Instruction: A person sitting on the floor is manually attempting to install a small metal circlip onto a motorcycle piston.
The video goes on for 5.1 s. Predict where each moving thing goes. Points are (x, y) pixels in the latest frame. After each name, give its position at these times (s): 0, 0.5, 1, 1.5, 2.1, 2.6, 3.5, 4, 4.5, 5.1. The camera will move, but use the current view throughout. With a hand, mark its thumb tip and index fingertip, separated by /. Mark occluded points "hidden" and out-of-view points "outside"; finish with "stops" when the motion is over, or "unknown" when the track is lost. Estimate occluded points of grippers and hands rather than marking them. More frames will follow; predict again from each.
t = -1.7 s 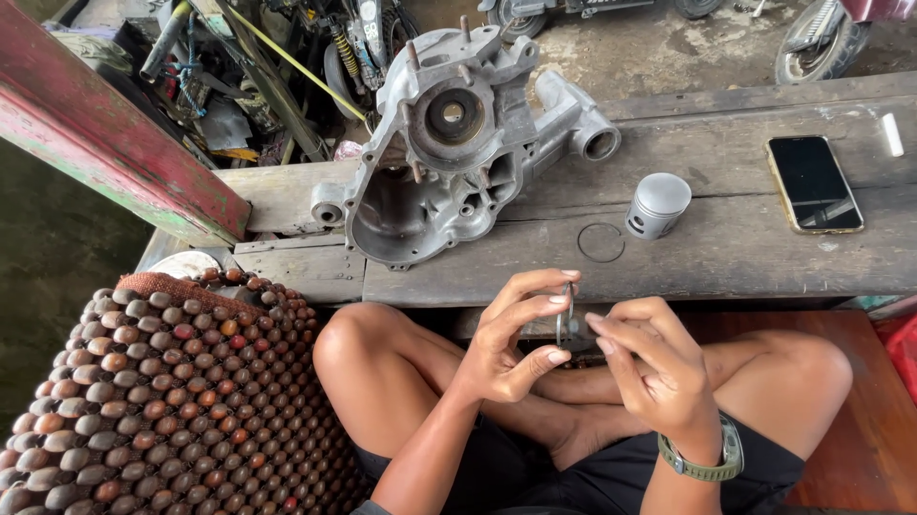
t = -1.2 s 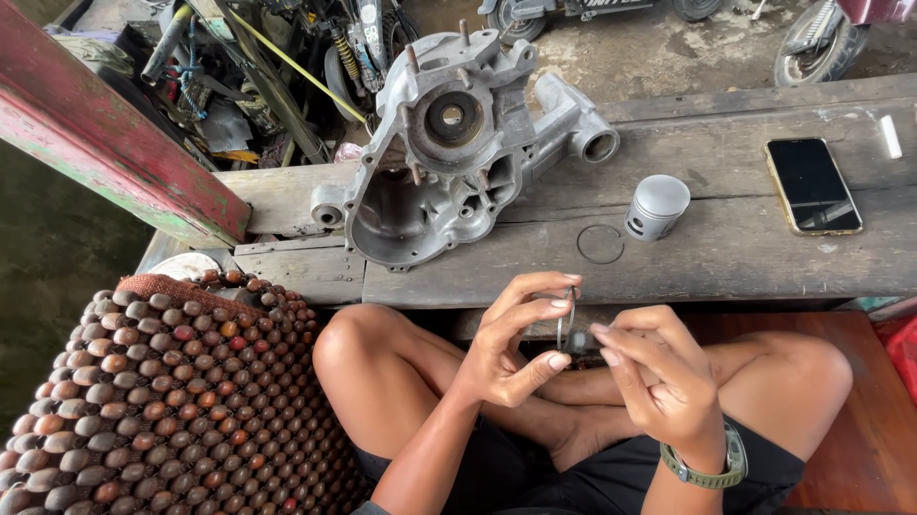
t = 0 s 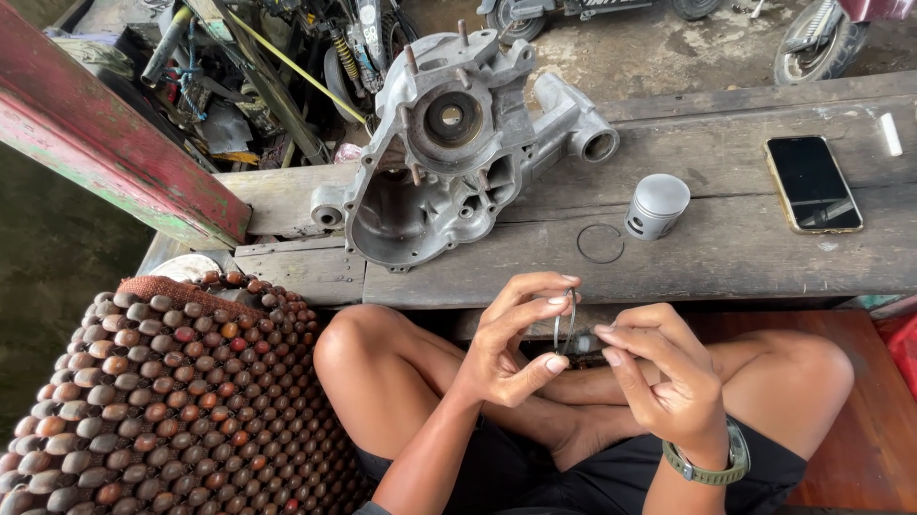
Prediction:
small dark-handled brush: (589, 342) (585, 327) (579, 349) (586, 340) (586, 346) (591, 324) (592, 324) (593, 340) (609, 317) (601, 320)
left hand: (565, 360)/(571, 306) (571, 369)/(562, 295) (570, 371)/(557, 290) (567, 368)/(558, 287) (563, 364)/(568, 299) (561, 362)/(563, 298) (550, 358)/(553, 292) (565, 360)/(572, 296) (544, 354)/(557, 290) (557, 360)/(564, 294)
right hand: (607, 347)/(603, 327) (601, 344)/(598, 321) (598, 358)/(589, 338) (607, 347)/(601, 328) (606, 351)/(600, 331) (605, 339)/(606, 315) (612, 329)/(609, 315) (607, 342)/(609, 328) (626, 322)/(622, 312) (619, 324)/(616, 312)

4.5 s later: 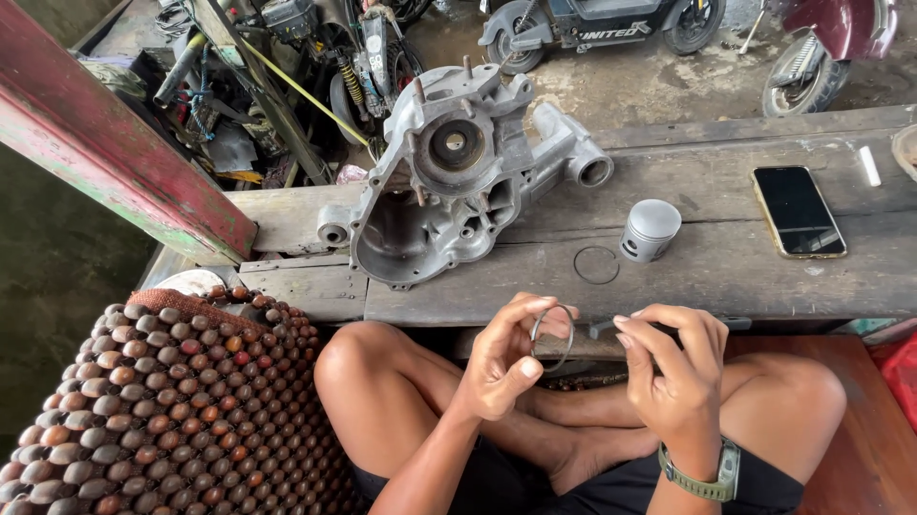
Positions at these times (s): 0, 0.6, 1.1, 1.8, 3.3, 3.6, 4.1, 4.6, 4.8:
thin metal piston ring: (552, 338) (561, 339) stops
small dark-handled brush: (605, 328) (597, 331) (586, 348) (589, 342) (590, 338) (593, 334) (601, 321) (592, 329) (600, 321)
left hand: (542, 363)/(554, 300) (554, 369)/(561, 304) (563, 367)/(569, 305) (556, 368)/(567, 308) (557, 361)/(570, 302) (555, 359)/(568, 300) (551, 360)/(565, 302) (555, 355)/(568, 297) (555, 351)/(570, 295)
right hand: (621, 333)/(617, 322) (615, 335)/(612, 323) (600, 347)/(601, 337) (607, 340)/(602, 331) (606, 336)/(601, 326) (612, 335)/(604, 327) (626, 320)/(613, 313) stops

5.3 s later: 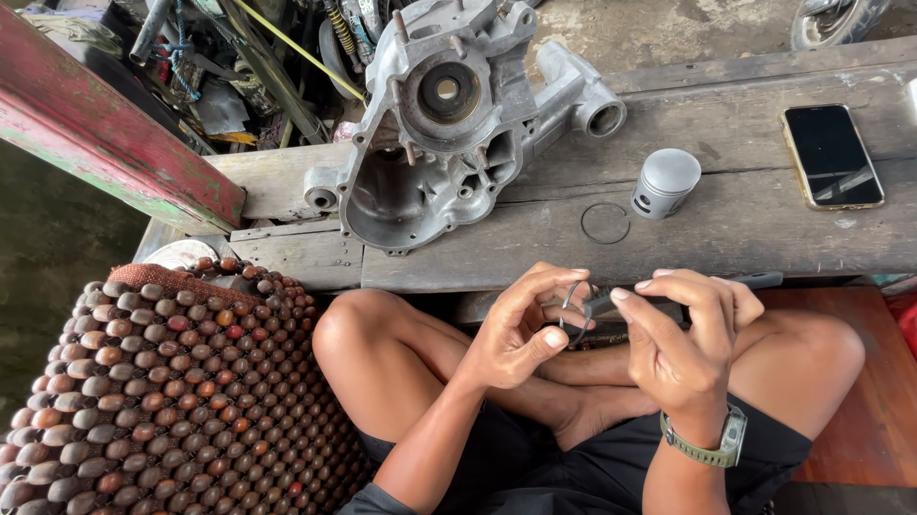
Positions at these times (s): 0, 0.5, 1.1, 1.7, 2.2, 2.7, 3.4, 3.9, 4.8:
right hand: (634, 286)/(621, 279) (633, 296)/(620, 289) (636, 290)/(624, 287) (629, 292)/(616, 289) (621, 298)/(605, 291) (623, 300)/(606, 294) (627, 300)/(611, 292) (627, 298)/(613, 293) (625, 310)/(611, 298)

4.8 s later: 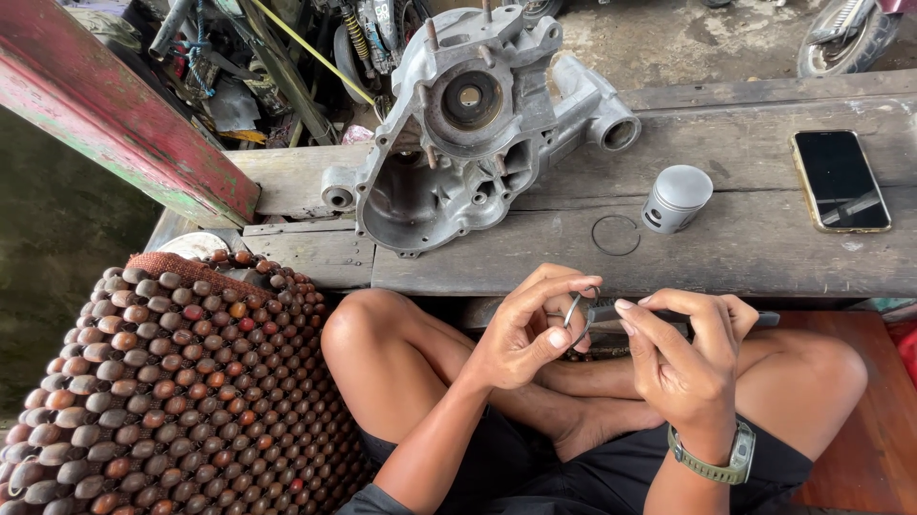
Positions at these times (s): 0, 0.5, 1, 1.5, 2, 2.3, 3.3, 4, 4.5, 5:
left hand: (573, 334)/(595, 282) (565, 324)/(575, 269) (570, 329)/(581, 274) (570, 332)/(580, 273) (577, 333)/(591, 280) stops
right hand: (632, 318)/(619, 306) (630, 317)/(620, 304) (630, 318)/(620, 304) (621, 330)/(611, 313) stops

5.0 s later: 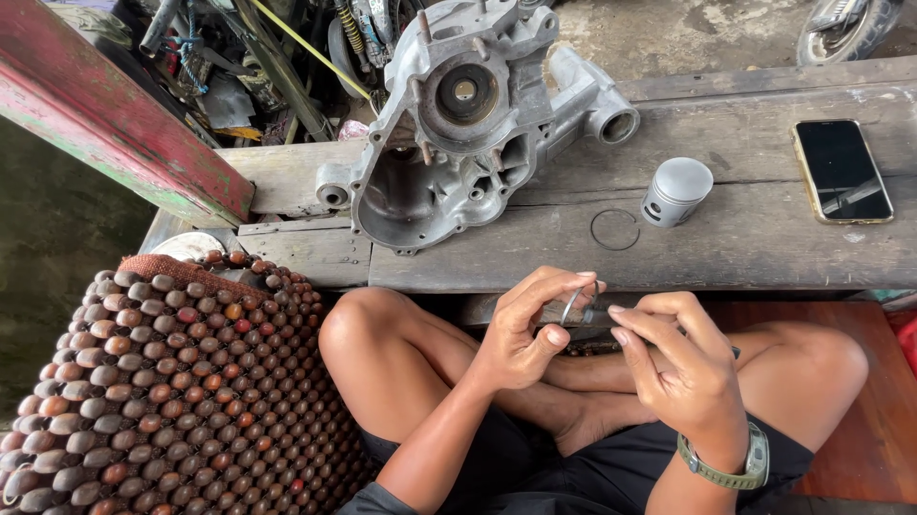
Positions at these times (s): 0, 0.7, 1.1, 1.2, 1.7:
small dark-handled brush: (599, 315) (635, 306) stops
left hand: (572, 337)/(592, 279) (569, 322)/(563, 239) (583, 339)/(595, 271) (585, 341)/(596, 273) (589, 347)/(605, 275)
right hand: (621, 329)/(617, 310) (647, 323)/(656, 304) stops

